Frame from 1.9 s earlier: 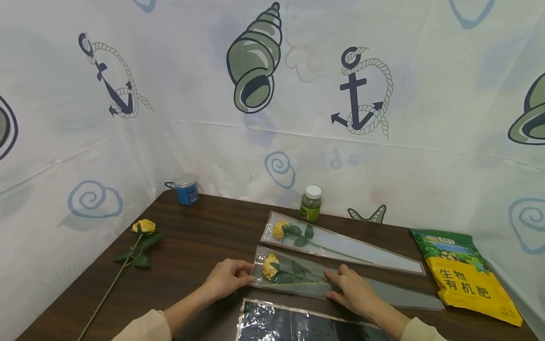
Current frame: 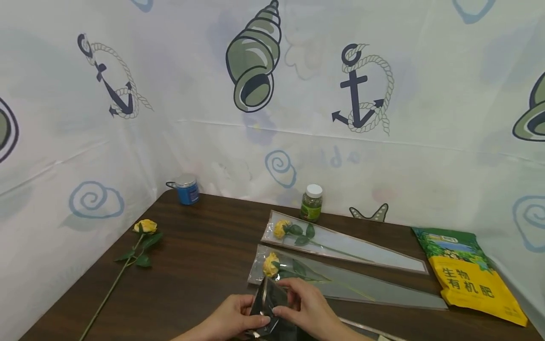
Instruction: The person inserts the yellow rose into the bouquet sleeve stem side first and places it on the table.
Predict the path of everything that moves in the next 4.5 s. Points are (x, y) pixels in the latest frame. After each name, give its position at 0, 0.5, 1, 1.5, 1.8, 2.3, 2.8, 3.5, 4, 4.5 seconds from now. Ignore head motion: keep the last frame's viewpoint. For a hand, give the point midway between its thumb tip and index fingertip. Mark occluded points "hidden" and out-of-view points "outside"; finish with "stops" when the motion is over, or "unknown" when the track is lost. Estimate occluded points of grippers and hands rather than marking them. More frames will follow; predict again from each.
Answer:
yellow rose: (133, 255) (133, 255) (133, 255) (133, 255) (133, 255) (133, 255) (133, 255) (151, 249) (194, 210) (209, 210)
left hand: (262, 315) (265, 296) (256, 298) (259, 292) (234, 273) (141, 249) (118, 263) (145, 258) (189, 220) (206, 215)
right hand: (268, 295) (268, 293) (279, 289) (274, 289) stops

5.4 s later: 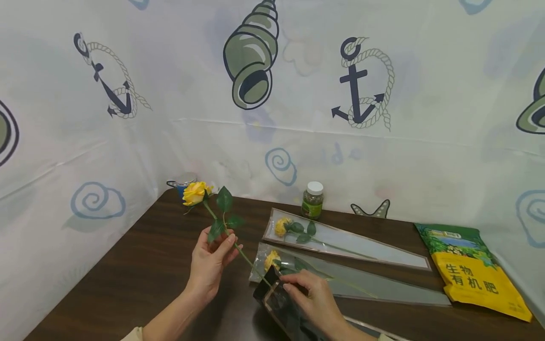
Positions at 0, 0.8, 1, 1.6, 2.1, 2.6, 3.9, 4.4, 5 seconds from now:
yellow rose: (222, 227) (243, 259) (244, 261) (245, 264) (251, 271) (252, 273) (270, 287) (278, 295) (280, 299)
left hand: (222, 231) (248, 264) (241, 256) (229, 249) (236, 258) (234, 258) (237, 258) (248, 270) (252, 272)

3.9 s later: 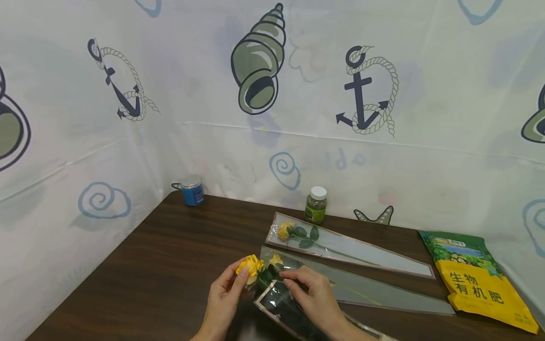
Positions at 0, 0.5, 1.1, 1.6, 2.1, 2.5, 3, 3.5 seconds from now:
yellow rose: (272, 290) (280, 298) (282, 302) (285, 307) (289, 310) (292, 316) (295, 321) (293, 322)
left hand: (240, 261) (251, 272) (254, 275) (259, 281) (264, 283) (271, 295) (267, 298) (253, 310)

